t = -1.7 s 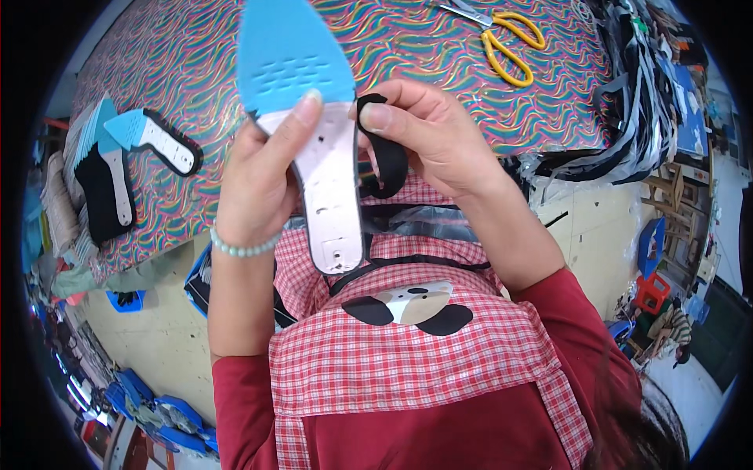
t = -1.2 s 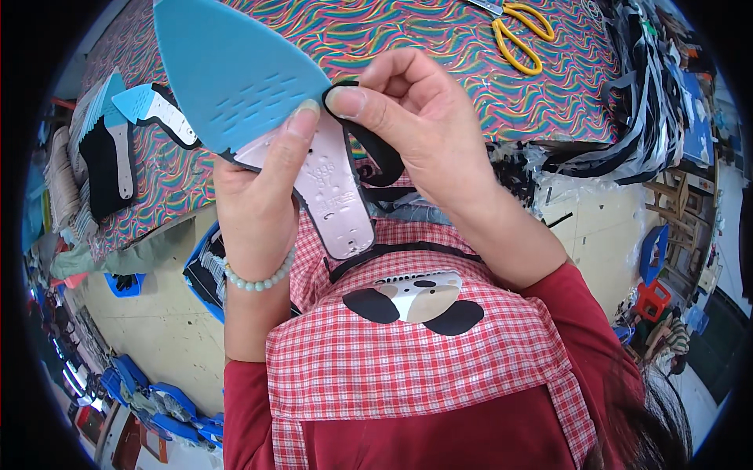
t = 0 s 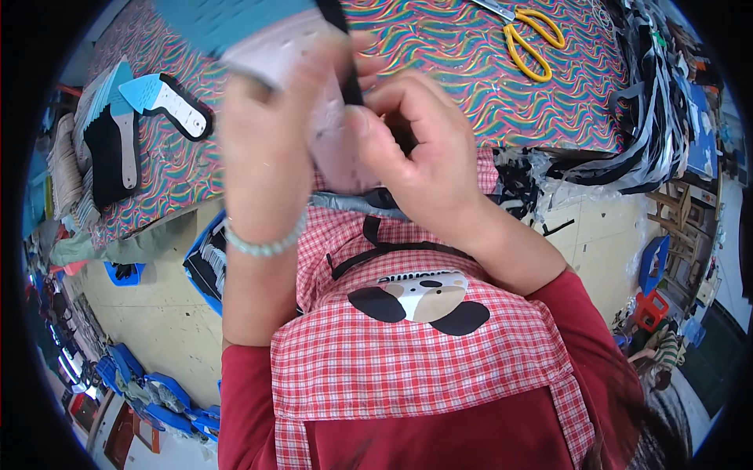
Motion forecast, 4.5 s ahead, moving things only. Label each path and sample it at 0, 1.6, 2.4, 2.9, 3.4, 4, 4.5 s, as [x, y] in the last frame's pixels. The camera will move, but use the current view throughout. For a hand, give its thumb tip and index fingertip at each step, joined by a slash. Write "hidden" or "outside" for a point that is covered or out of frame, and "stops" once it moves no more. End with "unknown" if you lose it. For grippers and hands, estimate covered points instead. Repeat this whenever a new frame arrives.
blue-toed white insole: [300, 56] hidden [307, 147] [289, 134] [310, 149] [271, 113] [246, 138]
long black fabric strip: [394, 123] [421, 102] [402, 92] [350, 84] [364, 147] [375, 142] [357, 171]
left hand: [323, 42]/[336, 39] [324, 248]/[335, 226] [308, 115]/[340, 93] [248, 98]/[288, 48] [240, 92]/[306, 83] [299, 104]/[323, 100] [295, 145]/[320, 124]

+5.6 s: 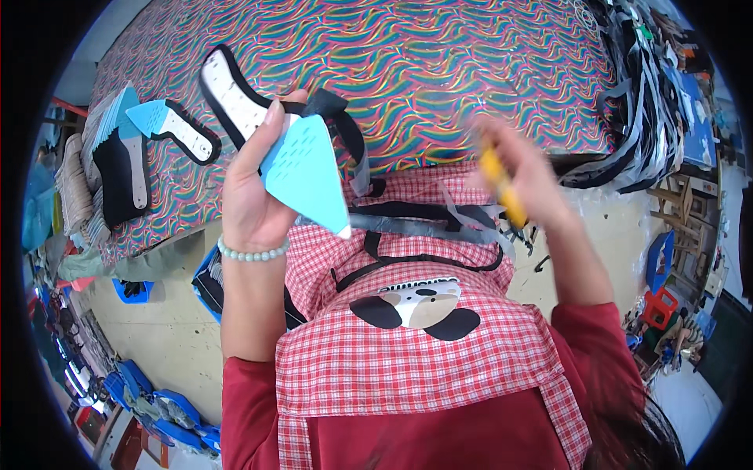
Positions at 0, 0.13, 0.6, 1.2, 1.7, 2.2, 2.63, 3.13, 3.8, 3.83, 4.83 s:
blue-toed white insole: [273, 135] [291, 140] [298, 123] [288, 174] [204, 206] [174, 107] stops
long black fabric strip: [347, 129] [374, 126] [374, 120] [367, 115] [376, 119] [401, 120] [322, 127] [341, 171] [232, 248] [226, 271] [433, 146]
yellow-handled scissors: [497, 176] [438, 208] [426, 174] [507, 47] stops
left hand: [272, 109]/[305, 93] [293, 113]/[328, 99] [292, 98]/[335, 87] [166, 121]/[245, 36] [269, 200]/[260, 145] [369, 107]/[364, 97] [164, 82]/[166, 71] [143, 112]/[164, 99] [63, 234]/[73, 230] [61, 216]/[74, 212] outside
right hand: [470, 173]/[470, 112] [417, 252]/[412, 160] [412, 210]/[416, 124] [369, 165]/[379, 160] [399, 136]/[389, 124] [410, 89]/[409, 63] [426, 182]/[410, 189] [556, 252]/[546, 247] [648, 254]/[652, 249] [659, 253]/[663, 248] [453, 130]/[452, 107]

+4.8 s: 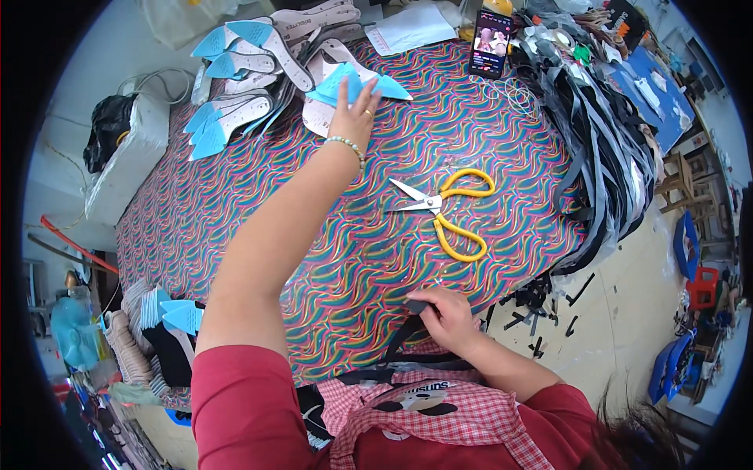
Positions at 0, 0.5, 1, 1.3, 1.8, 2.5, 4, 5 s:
blue-toed white insole: hidden hidden hidden hidden hidden [236, 236] [302, 380] [296, 367]
long black fabric strip: [404, 331] [400, 332] [403, 328] [408, 327] [384, 331] [384, 336] [350, 380] [364, 370]
stack of blue-toed white insoles: [335, 94] [253, 164] [338, 164] [300, 239] [303, 228] [295, 240] [287, 315] [287, 315]
left hand: [360, 130]/[374, 114] [174, 188]/[201, 169] [311, 215]/[295, 181] [302, 299]/[281, 275] [302, 253]/[273, 212] [214, 236]/[230, 226] [300, 373]/[294, 350] [286, 363]/[291, 324]
right hand: [419, 307]/[411, 294] [416, 301]/[408, 289] [428, 278]/[423, 269] [420, 269]/[408, 263] [321, 251]/[310, 247] [321, 239]/[309, 235] [329, 366]/[328, 354] [338, 382]/[342, 370]

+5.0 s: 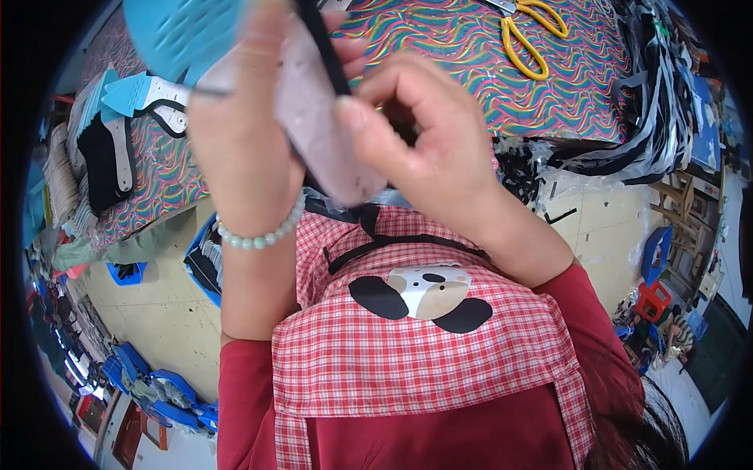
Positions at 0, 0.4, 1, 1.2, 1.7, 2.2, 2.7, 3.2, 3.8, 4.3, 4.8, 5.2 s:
blue-toed white insole: [277, 76] [295, 62] [205, 128] [217, 119] [309, 110] [259, 130] [281, 124] [251, 129] [188, 148] [190, 121] [278, 132] [269, 88]
long black fabric strip: [394, 117] [384, 171] [341, 117] [367, 105] [428, 47] [388, 122] [368, 146] [355, 133] [311, 128] [300, 108] [343, 118] [354, 90]
yellow-handled scissors: [518, 21] [518, 21] [518, 21] [518, 21] [518, 21] [518, 21] [518, 21] [518, 21] [518, 21] [512, 41] [420, 172] [489, 62]
left hand: [277, 27]/[303, 11] [318, 60]/[364, 59] [132, 95]/[165, 68] [182, 79]/[248, 45] [321, 156]/[323, 116] [250, 85]/[291, 25] [214, 53]/[300, 61] [289, 100]/[304, 92] [177, 136]/[207, 105] [173, 104]/[207, 66] [266, 103]/[314, 79] [283, 69]/[323, 63]
right hand: [339, 129]/[353, 112] [350, 30]/[352, 20] [325, 159]/[335, 93] [336, 141]/[344, 96] [393, 126]/outside [323, 122]/[323, 92] [346, 156]/[364, 131] [351, 149]/[343, 141] [510, 46]/[516, 21] [521, 52]/[524, 20] [400, 234]/[395, 115] [482, 78]/[493, 30]

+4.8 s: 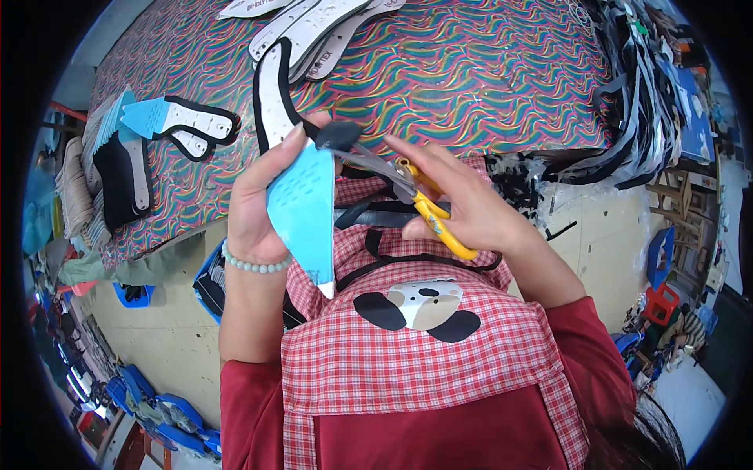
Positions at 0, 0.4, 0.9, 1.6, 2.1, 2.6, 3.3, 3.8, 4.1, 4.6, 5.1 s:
blue-toed white insole: [292, 159] [282, 120] [291, 181] [174, 113] stops
long black fabric strip: [347, 147] [356, 121] [356, 121] [351, 138] [337, 150] [160, 162] [339, 175] [459, 175] [429, 156] [404, 183] [394, 190]
yellow-handled scissors: [418, 192] [473, 87] [491, 60] stops
stack of blue-toed white insoles: [324, 26] [324, 26] [324, 26] [324, 26] [324, 26] [324, 26] [324, 26] [324, 26] outside [329, 10] [304, 12]
left hand: [283, 133]/[322, 112] [296, 103]/[329, 98] [115, 162]/[234, 32] [265, 132]/[258, 97] [119, 113]/[129, 87] [160, 154]/[204, 117] [357, 181]/[380, 174] [341, 255]/[344, 252] [327, 45]/[309, 6] [325, 9]/outside outside
right hand: [402, 247]/[393, 142] [467, 103]/[474, 58] [359, 181]/[355, 192] [346, 89]/[341, 78] [487, 205]/[468, 211] [585, 232]/[589, 220] [357, 116]/[325, 121] [605, 32]/[601, 20] [384, 33]/[375, 22] [311, 104]/[301, 91] [317, 107]/[305, 97]

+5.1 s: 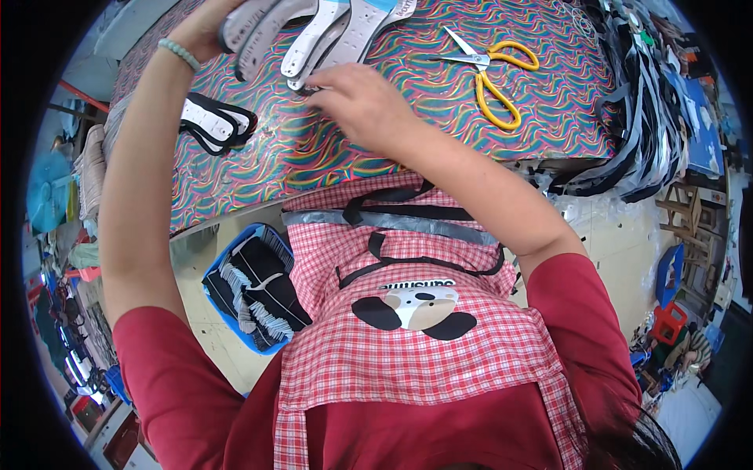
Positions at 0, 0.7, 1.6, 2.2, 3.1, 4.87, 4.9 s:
blue-toed white insole: hidden [221, 81] [300, 147] [291, 156] [274, 100] [297, 175] [301, 175]
long black fabric strip: [394, 194] [388, 185] [361, 157] [358, 176] [379, 149] [367, 125] [359, 129]
stack of blue-toed white insoles: [312, 26] [329, 38] stops
left hand: outside [214, 61]/[232, 44] [303, 137]/[311, 120] [299, 130]/[301, 105] [316, 92]/[318, 68] [305, 144]/[319, 103] [299, 142]/[310, 97]
right hand: [323, 115]/[313, 106] [328, 114]/[322, 105] [344, 125]/[341, 116] [333, 139]/[338, 127] [335, 151]/[348, 131] [386, 123]/[374, 101] [375, 136]/[366, 116]

